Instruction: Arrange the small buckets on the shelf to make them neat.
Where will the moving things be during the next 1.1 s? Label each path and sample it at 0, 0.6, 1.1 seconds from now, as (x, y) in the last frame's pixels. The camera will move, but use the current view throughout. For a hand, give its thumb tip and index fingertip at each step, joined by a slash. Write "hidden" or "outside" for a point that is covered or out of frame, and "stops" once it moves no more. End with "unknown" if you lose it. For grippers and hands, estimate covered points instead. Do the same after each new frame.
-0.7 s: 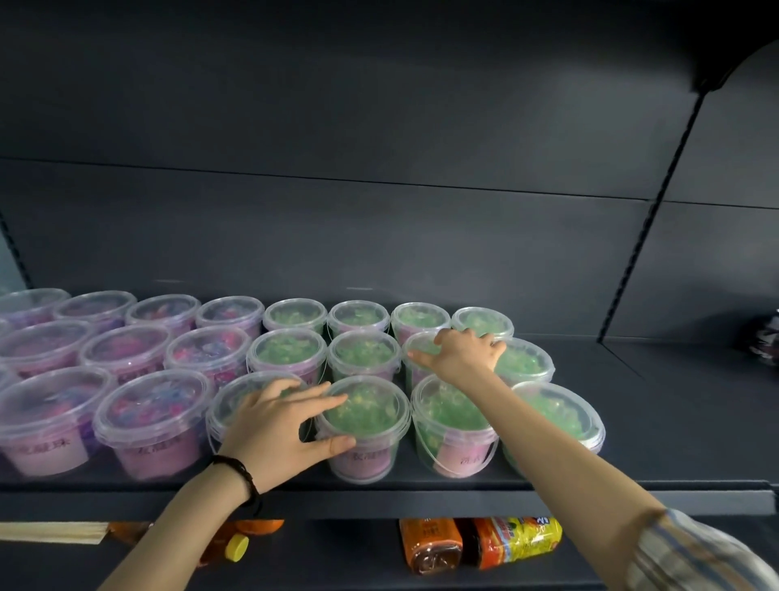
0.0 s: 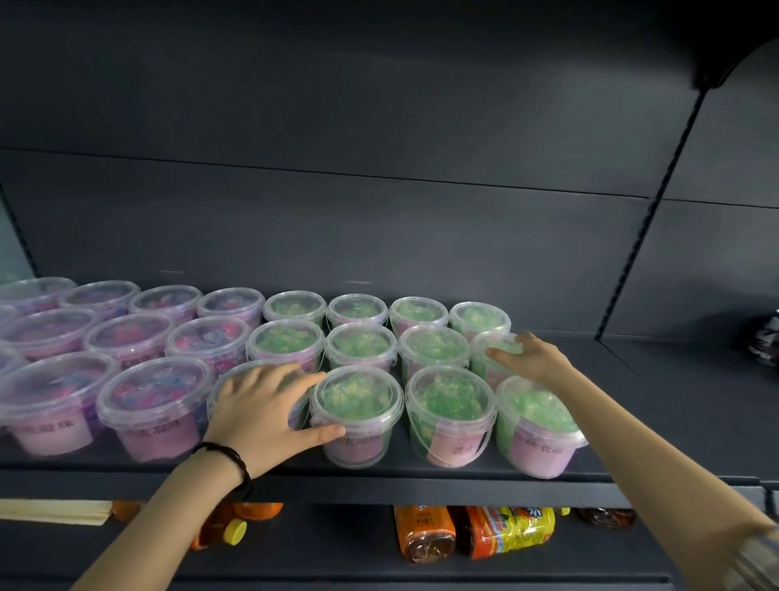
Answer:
left hand: (340, 425)/(327, 366) (251, 422)/(198, 375) (181, 428)/(97, 389)
right hand: (487, 348)/(517, 337) (421, 414)/(430, 381) (340, 440)/(358, 385)

